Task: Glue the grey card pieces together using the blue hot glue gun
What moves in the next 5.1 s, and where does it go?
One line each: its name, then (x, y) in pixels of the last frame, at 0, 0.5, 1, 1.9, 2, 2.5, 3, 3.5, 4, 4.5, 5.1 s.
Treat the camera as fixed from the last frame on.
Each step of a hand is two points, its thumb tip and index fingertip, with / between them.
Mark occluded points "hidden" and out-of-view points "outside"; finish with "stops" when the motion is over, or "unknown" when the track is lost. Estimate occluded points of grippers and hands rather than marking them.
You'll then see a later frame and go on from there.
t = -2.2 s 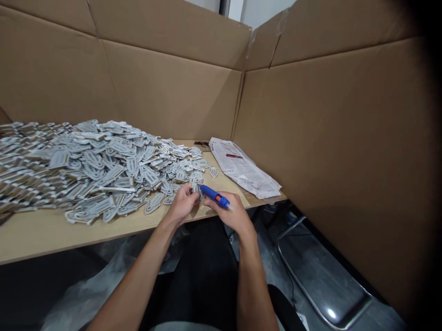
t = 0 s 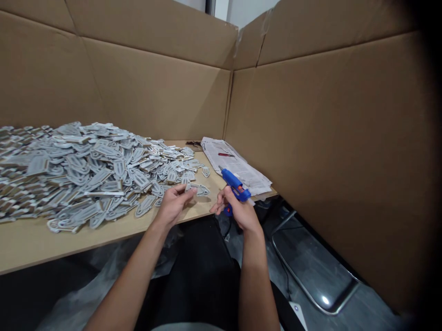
blue hot glue gun: (235, 185) (228, 189) (216, 195) (215, 195) (215, 195) (215, 195) (212, 195) (209, 198) (207, 192) (228, 185) (226, 186)
grey card piece: (198, 190) (194, 193) (192, 196) (193, 196) (193, 196) (192, 196) (193, 197) (192, 197) (190, 200) (199, 207) (201, 209)
left hand: (200, 190)/(195, 193) (200, 190)/(196, 189) (198, 191)/(196, 197) (198, 192)/(196, 199) (198, 192)/(196, 199) (198, 192)/(197, 199) (198, 193)/(195, 200) (196, 193)/(196, 200) (197, 194)/(195, 197) (205, 208)/(207, 206) (209, 207)/(212, 212)
right hand: (224, 186)/(220, 200) (222, 189)/(221, 194) (210, 199)/(211, 204) (207, 199)/(209, 203) (207, 199)/(209, 204) (206, 200)/(207, 205) (203, 201)/(204, 205) (198, 204)/(206, 209) (204, 200)/(204, 199) (218, 182)/(213, 191) (215, 188)/(219, 198)

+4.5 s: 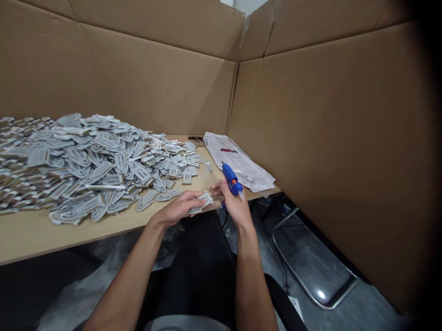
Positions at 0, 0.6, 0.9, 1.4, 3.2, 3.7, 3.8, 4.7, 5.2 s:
blue hot glue gun: (231, 180) (229, 182) (232, 179) (234, 180) (237, 187) (279, 191) (280, 195) (271, 196) (274, 197)
left hand: (207, 203)/(209, 201) (212, 203)/(214, 207) (212, 209)/(215, 213) (211, 206)/(214, 213) (91, 91)/(59, 70) (229, 184)/(230, 180) (235, 184)/(236, 177) (247, 184)/(249, 183) (248, 183)/(249, 186)
right hand: (221, 177)/(215, 186) (218, 184)/(221, 193) (221, 178)/(215, 191) (222, 180)/(223, 192) (227, 187)/(226, 195) (272, 188)/(265, 199) (276, 190)/(268, 202) (271, 187)/(261, 205) (271, 187)/(265, 206)

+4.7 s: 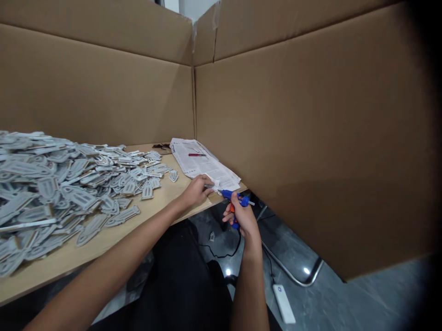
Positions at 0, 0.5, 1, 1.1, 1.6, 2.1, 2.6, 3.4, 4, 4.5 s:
left hand: (213, 190)/(216, 188) (214, 189)/(215, 191) (215, 188)/(216, 191) (215, 188)/(216, 192) (218, 188)/(217, 190) (217, 190)/(216, 191) (214, 186)/(215, 189) (205, 185)/(206, 186) (200, 189)/(205, 190) (197, 193)/(201, 195)

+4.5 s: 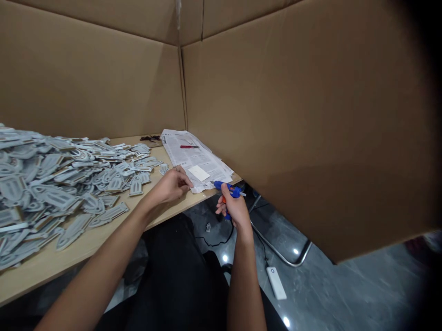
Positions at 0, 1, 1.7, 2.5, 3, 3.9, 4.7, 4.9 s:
blue hot glue gun: (228, 189) (218, 197) (217, 197) (217, 198) (210, 204) (217, 202) stops
left hand: (189, 187)/(194, 188) (194, 186)/(192, 187) (196, 190)/(198, 196) (191, 198)/(202, 198) (191, 198)/(202, 196) (190, 197)/(204, 191) stops
right hand: (222, 183)/(220, 201) (212, 191)/(211, 211) (211, 190)/(211, 211) (213, 189)/(209, 211) (198, 205)/(207, 220) (215, 190)/(210, 210) (206, 194)/(207, 214) (204, 201)/(208, 219)

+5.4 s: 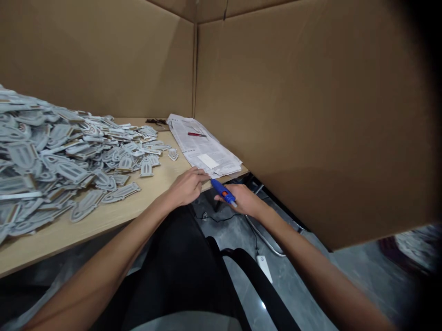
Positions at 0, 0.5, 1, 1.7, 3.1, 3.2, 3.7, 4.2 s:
left hand: (199, 182)/(214, 181) (199, 183)/(214, 180) (199, 181)/(209, 169) stops
right hand: (215, 200)/(225, 201) (217, 199)/(224, 198) (210, 197)/(222, 204) (213, 190)/(217, 205) (219, 187)/(216, 201) (219, 187)/(216, 201) (210, 202)/(220, 205) (224, 190)/(220, 193)

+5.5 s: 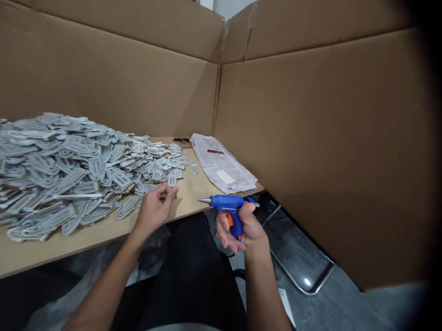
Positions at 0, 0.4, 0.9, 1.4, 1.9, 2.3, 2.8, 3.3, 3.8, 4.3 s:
blue hot glue gun: (231, 206) (226, 203) (222, 198) (228, 199) (227, 199) (229, 199) (233, 198) (254, 200) (245, 200) (243, 202)
left hand: (178, 189)/(175, 199) (178, 190)/(168, 205) (178, 192)/(169, 206) (179, 192)/(171, 207) (180, 192)/(173, 207) (180, 192)/(172, 207) (181, 192)/(176, 206) (194, 198)/(191, 201) (219, 187)/(220, 188) (227, 188)/(221, 189)
right hand: (250, 201)/(226, 227) (244, 197)/(224, 226) (235, 187)/(224, 216) (241, 189)/(228, 217) (240, 191)/(225, 218) (242, 189)/(225, 216) (244, 189)/(230, 216) (254, 190)/(244, 203) (243, 192)/(235, 206) (239, 195)/(234, 209)

